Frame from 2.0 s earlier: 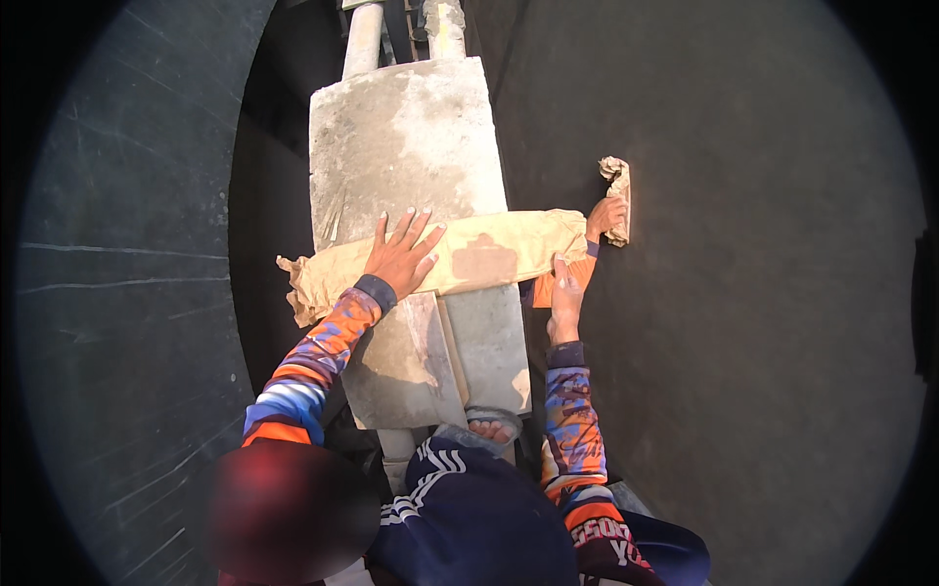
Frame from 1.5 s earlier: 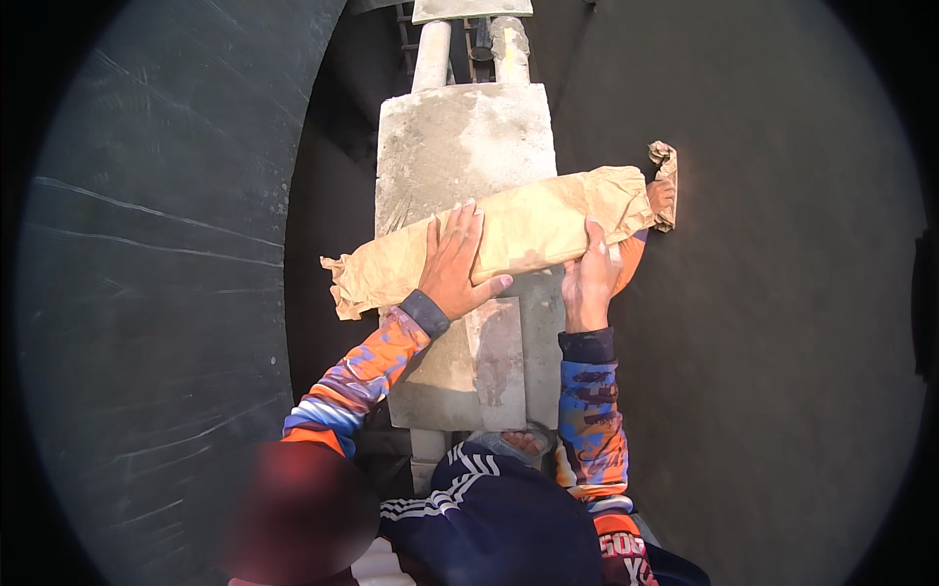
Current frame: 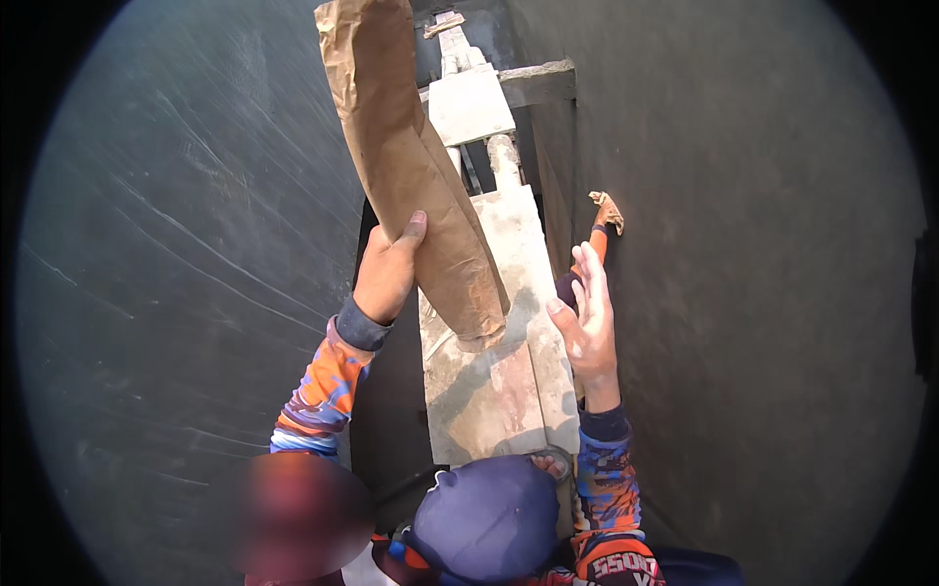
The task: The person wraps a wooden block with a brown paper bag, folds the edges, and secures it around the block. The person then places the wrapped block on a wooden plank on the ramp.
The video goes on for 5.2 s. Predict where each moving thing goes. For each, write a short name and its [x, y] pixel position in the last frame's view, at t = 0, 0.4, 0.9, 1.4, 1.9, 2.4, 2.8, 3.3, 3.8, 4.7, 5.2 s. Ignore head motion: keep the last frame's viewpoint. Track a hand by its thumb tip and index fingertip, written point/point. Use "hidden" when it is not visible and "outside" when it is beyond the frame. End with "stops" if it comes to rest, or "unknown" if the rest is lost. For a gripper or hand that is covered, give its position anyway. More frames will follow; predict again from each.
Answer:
brown paper bag: [414, 176] [421, 223] [359, 241] [441, 246] [514, 264] [559, 286] [520, 378] [526, 393] [535, 343] [607, 310] [593, 302]
left hand: [417, 214]/[436, 215] [422, 229]/[439, 214] [318, 243]/[340, 224] [449, 248]/[470, 238] [382, 211]/[399, 207] [314, 192]/[326, 188] [503, 403]/[498, 396] [502, 388]/[505, 391] [509, 357]/[512, 360] [573, 342]/[578, 341] [551, 328]/[566, 344]
right hand: [539, 302]/[583, 240] [510, 300]/[518, 255] [647, 346]/[667, 329] [530, 299]/[516, 241] [586, 308]/[583, 265] [643, 347]/[623, 341] [555, 427]/[546, 421] [545, 437]/[541, 437] [552, 393]/[573, 354] [629, 331]/[605, 330] [640, 308]/[620, 346]

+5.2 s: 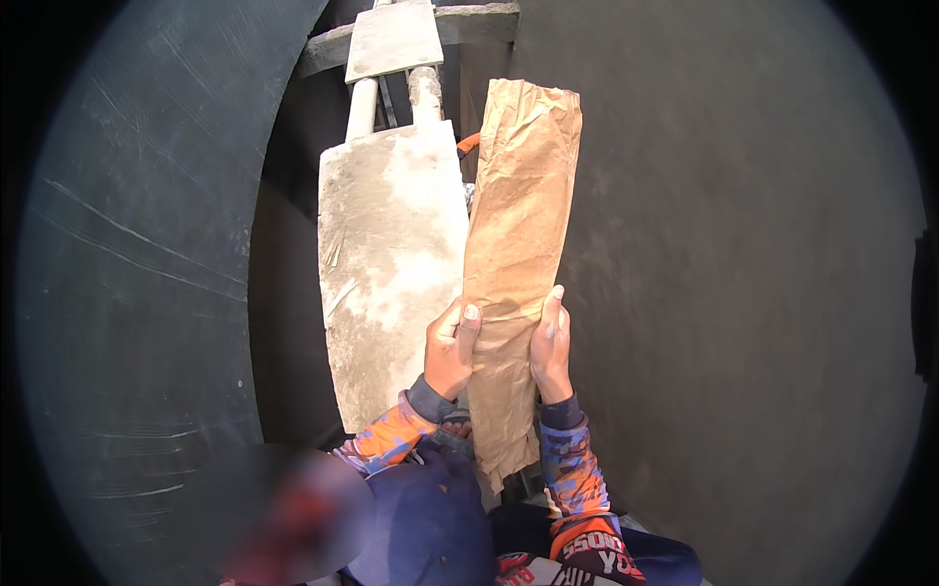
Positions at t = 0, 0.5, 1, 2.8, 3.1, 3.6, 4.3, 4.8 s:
brown paper bag: [514, 278] [505, 293] [492, 296] [461, 277] [484, 275] [484, 304] [511, 292] [514, 282]
wooden block with flat base (hand float): hidden hidden hidden hidden [448, 326] [444, 333] [460, 323] [477, 318]
left hand: [473, 307]/[486, 320] [467, 305]/[487, 308] [479, 283]/[486, 265] [383, 281]/[420, 251] [446, 283]/[464, 274] [430, 273]/[461, 255] [468, 285]/[465, 258] [485, 291]/[451, 257]
right hand: [560, 287]/[536, 319] [553, 269]/[540, 294] [537, 293]/[536, 314] [508, 347]/[503, 340] [493, 356]/[476, 346] [492, 384]/[480, 378] [526, 356]/[508, 326] [486, 338]/[484, 319]

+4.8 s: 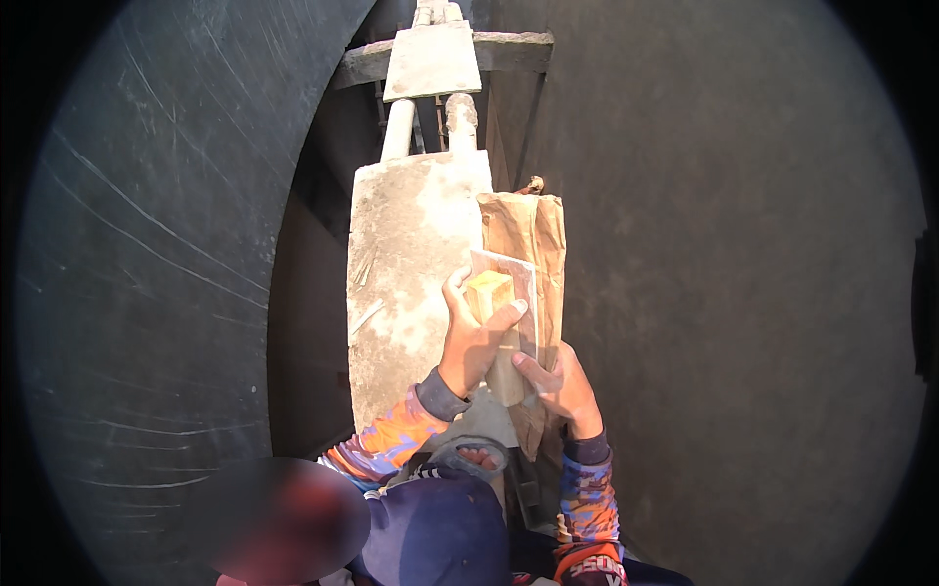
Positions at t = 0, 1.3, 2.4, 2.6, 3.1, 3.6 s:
brown paper bag: [544, 300] [577, 375] [646, 364] [654, 387] [695, 412] [684, 418]
wooden block with flat base (hand float): [508, 330] [542, 383] [633, 407] [633, 396] hidden hidden
left hand: [516, 305]/[484, 273] [528, 316]/[551, 287] [621, 369]/[647, 319] [613, 358]/[635, 323] [626, 411]/[629, 324] [620, 377]/[622, 330]
right hand: [514, 354]/[512, 337] [564, 385]/[541, 362] [649, 411]/[642, 400] [652, 413]/[658, 386] [673, 417]/[683, 384] [651, 415]/[659, 385]

